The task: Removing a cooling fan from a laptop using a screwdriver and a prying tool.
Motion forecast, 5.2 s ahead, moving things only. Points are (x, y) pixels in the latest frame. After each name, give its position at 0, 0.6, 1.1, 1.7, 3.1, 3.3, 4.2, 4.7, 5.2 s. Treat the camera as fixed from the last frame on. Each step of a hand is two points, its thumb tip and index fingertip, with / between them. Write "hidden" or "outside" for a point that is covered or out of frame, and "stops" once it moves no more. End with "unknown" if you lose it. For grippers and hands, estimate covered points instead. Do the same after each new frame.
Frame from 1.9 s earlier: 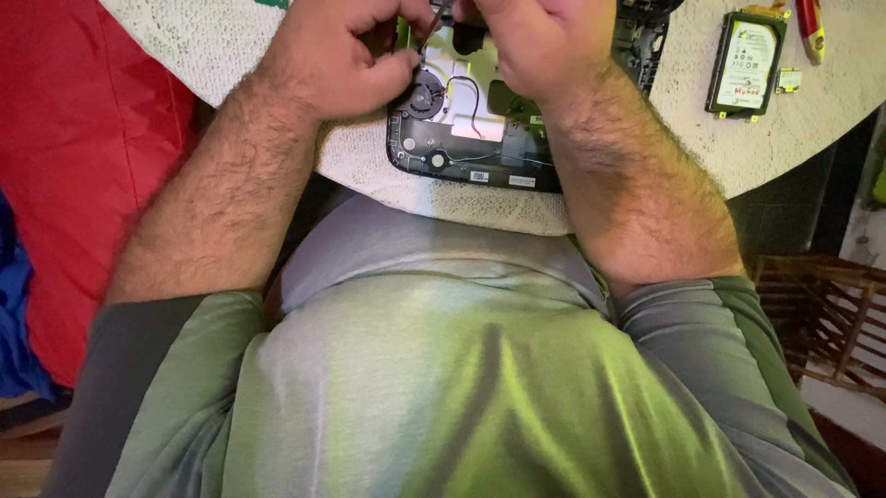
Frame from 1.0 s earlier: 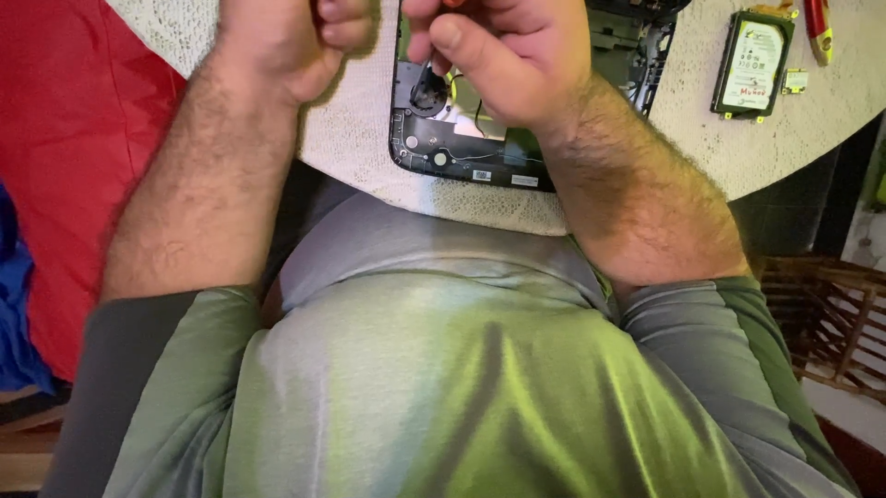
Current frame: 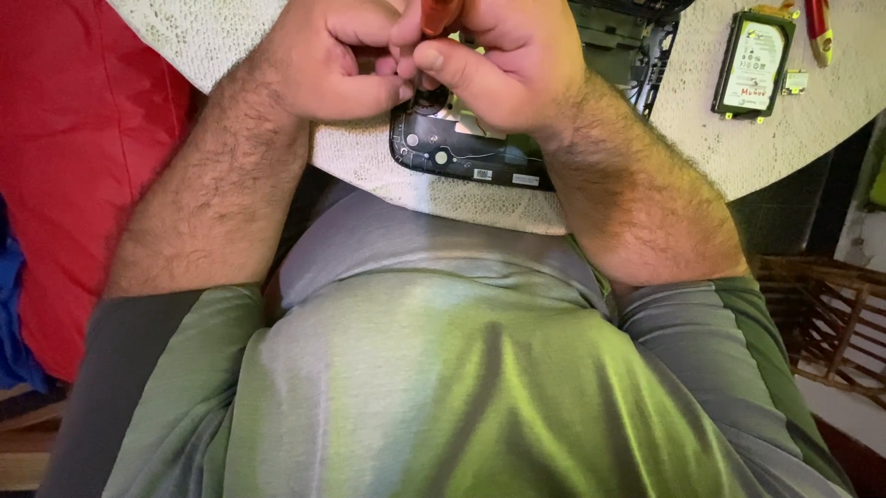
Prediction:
orange-handled screwdriver: (438, 22) (444, 29) (448, 35) (446, 36) (436, 16) (418, 25) (426, 17) (438, 17) (439, 15)
left hand: (418, 83)/(400, 81) (433, 101)/(417, 95) (429, 107)/(395, 93) (423, 91)/(419, 84) (430, 99)/(420, 80) (433, 117)/(387, 86) (427, 105)/(376, 81) (423, 92)/(384, 81) (440, 113)/(390, 77)
right hand: (421, 49)/(400, 43) (421, 83)/(441, 31) (451, 56)/(400, 68) (447, 61)/(401, 73) (424, 65)/(384, 38) (413, 71)/(380, 52) (410, 69)/(382, 56) (408, 72)/(377, 52) (425, 59)/(414, 27)

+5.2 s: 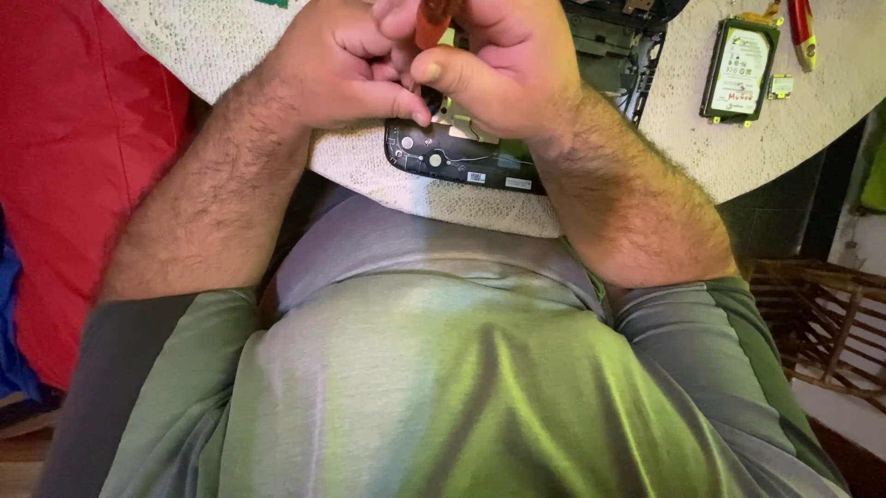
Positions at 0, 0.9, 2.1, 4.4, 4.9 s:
left hand: (435, 120)/(386, 84) (428, 106)/(409, 94) (381, 116)/(389, 95) (399, 128)/(399, 97) (393, 106)/(396, 105)
right hand: (419, 66)/(408, 37) (395, 61)/(414, 35) (413, 44)/(414, 24) (426, 46)/(423, 21) (406, 70)/(409, 62)

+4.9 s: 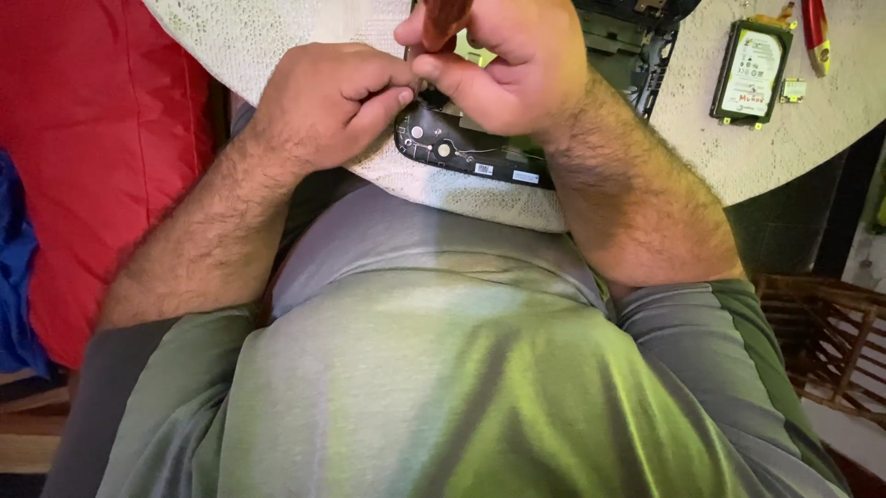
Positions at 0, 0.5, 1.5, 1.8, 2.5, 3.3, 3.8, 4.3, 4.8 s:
orange-handled screwdriver: (442, 25) (448, 21) (442, 28) (442, 29) (437, 32) (431, 20) (464, 24) (432, 20) (444, 22)
left hand: (405, 93)/(407, 93) (398, 105)/(417, 84) (401, 89)/(417, 78) (398, 82)/(414, 73) (404, 90)/(416, 81) (434, 95)/(392, 92) (438, 84)/(423, 95) (444, 100)/(376, 86) (445, 109)/(383, 85)
right hand: (418, 52)/(422, 44) (427, 47)/(437, 43) (413, 59)/(415, 47) (417, 60)/(413, 47) (411, 65)/(420, 59) (418, 53)/(409, 21) (407, 67)/(409, 37) (406, 44)/(413, 40) (419, 53)/(422, 49)

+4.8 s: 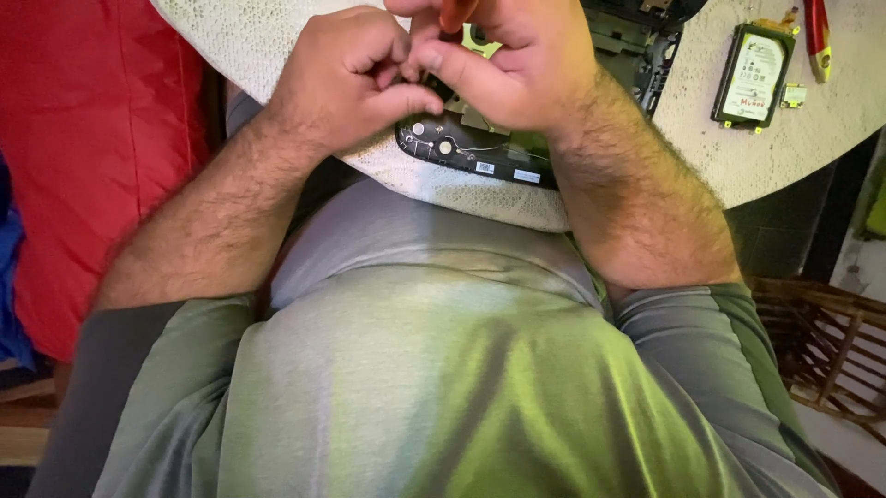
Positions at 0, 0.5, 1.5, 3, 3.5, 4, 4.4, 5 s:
orange-handled screwdriver: (454, 17) (485, 8) (596, 30) (622, 291) (720, 198) (720, 98) (716, 106) (775, 98)
left hand: (451, 105)/(389, 79) (413, 108)/(387, 104) (403, 36)/(418, 58) (713, 91)/(738, 110) (619, 56)/(656, 76) (381, 64)/(397, 73) (383, 76)/(405, 83) (395, 86)/(414, 84)
right hand: (428, 48)/(431, 44) (447, 23)/(444, 48) (564, 43)/(555, 45) (595, 272)/(603, 265) (728, 169)/(708, 162) (707, 96)/(708, 117) (703, 105)/(704, 116) (765, 115)/(755, 129)

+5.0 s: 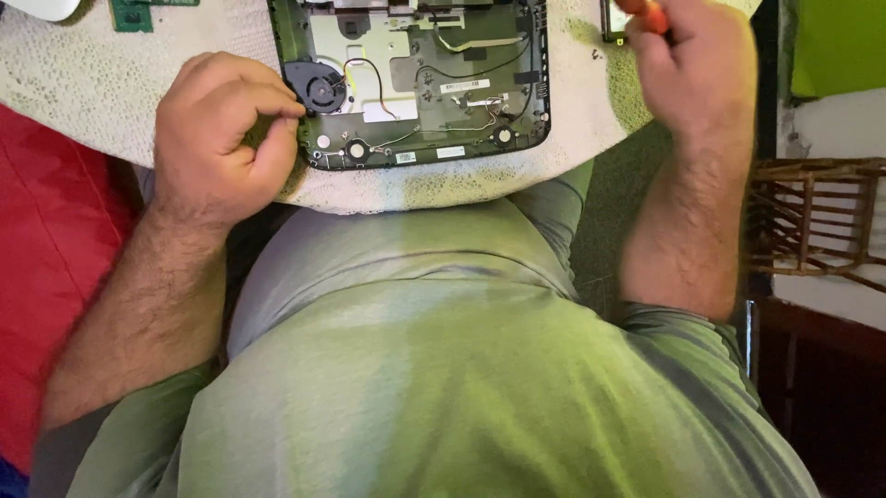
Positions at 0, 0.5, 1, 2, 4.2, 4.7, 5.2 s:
orange-handled screwdriver: (648, 14) (663, 164) (536, 168) (541, 172) (506, 160) (471, 154) (481, 154)
black cooling fan with metal plate: (343, 79) (343, 79) (348, 79) (302, 52) hidden hidden hidden
left hand: (279, 118)/(296, 110) (327, 126)/(323, 77) (327, 132)/(323, 67) (283, 107)/(238, 20) unknown
right hand: (644, 32)/(640, 48) (640, 152)/(619, 155) (514, 162)/(498, 169) (526, 182)/(503, 183) (499, 178)/(501, 168) (483, 188)/(463, 155) (500, 190)/(484, 158)

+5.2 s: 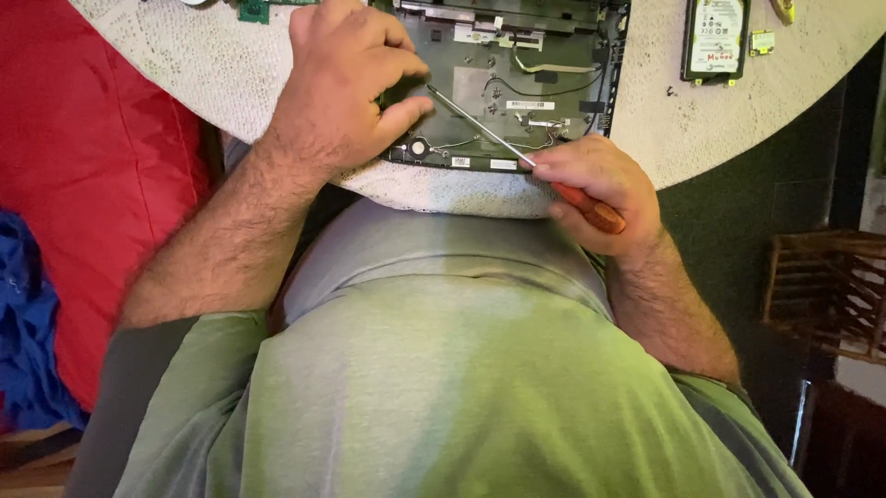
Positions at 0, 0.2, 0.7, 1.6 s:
orange-handled screwdriver: (537, 169) (538, 169) (574, 155) (607, 156)
left hand: (436, 110)/(422, 76) (432, 100)/(426, 87) (433, 95)/(432, 98) (527, 213)/(527, 208)
right hand: (549, 206)/(539, 173) (549, 207)/(539, 174) (567, 197)/(561, 194) (565, 214)/(558, 187)

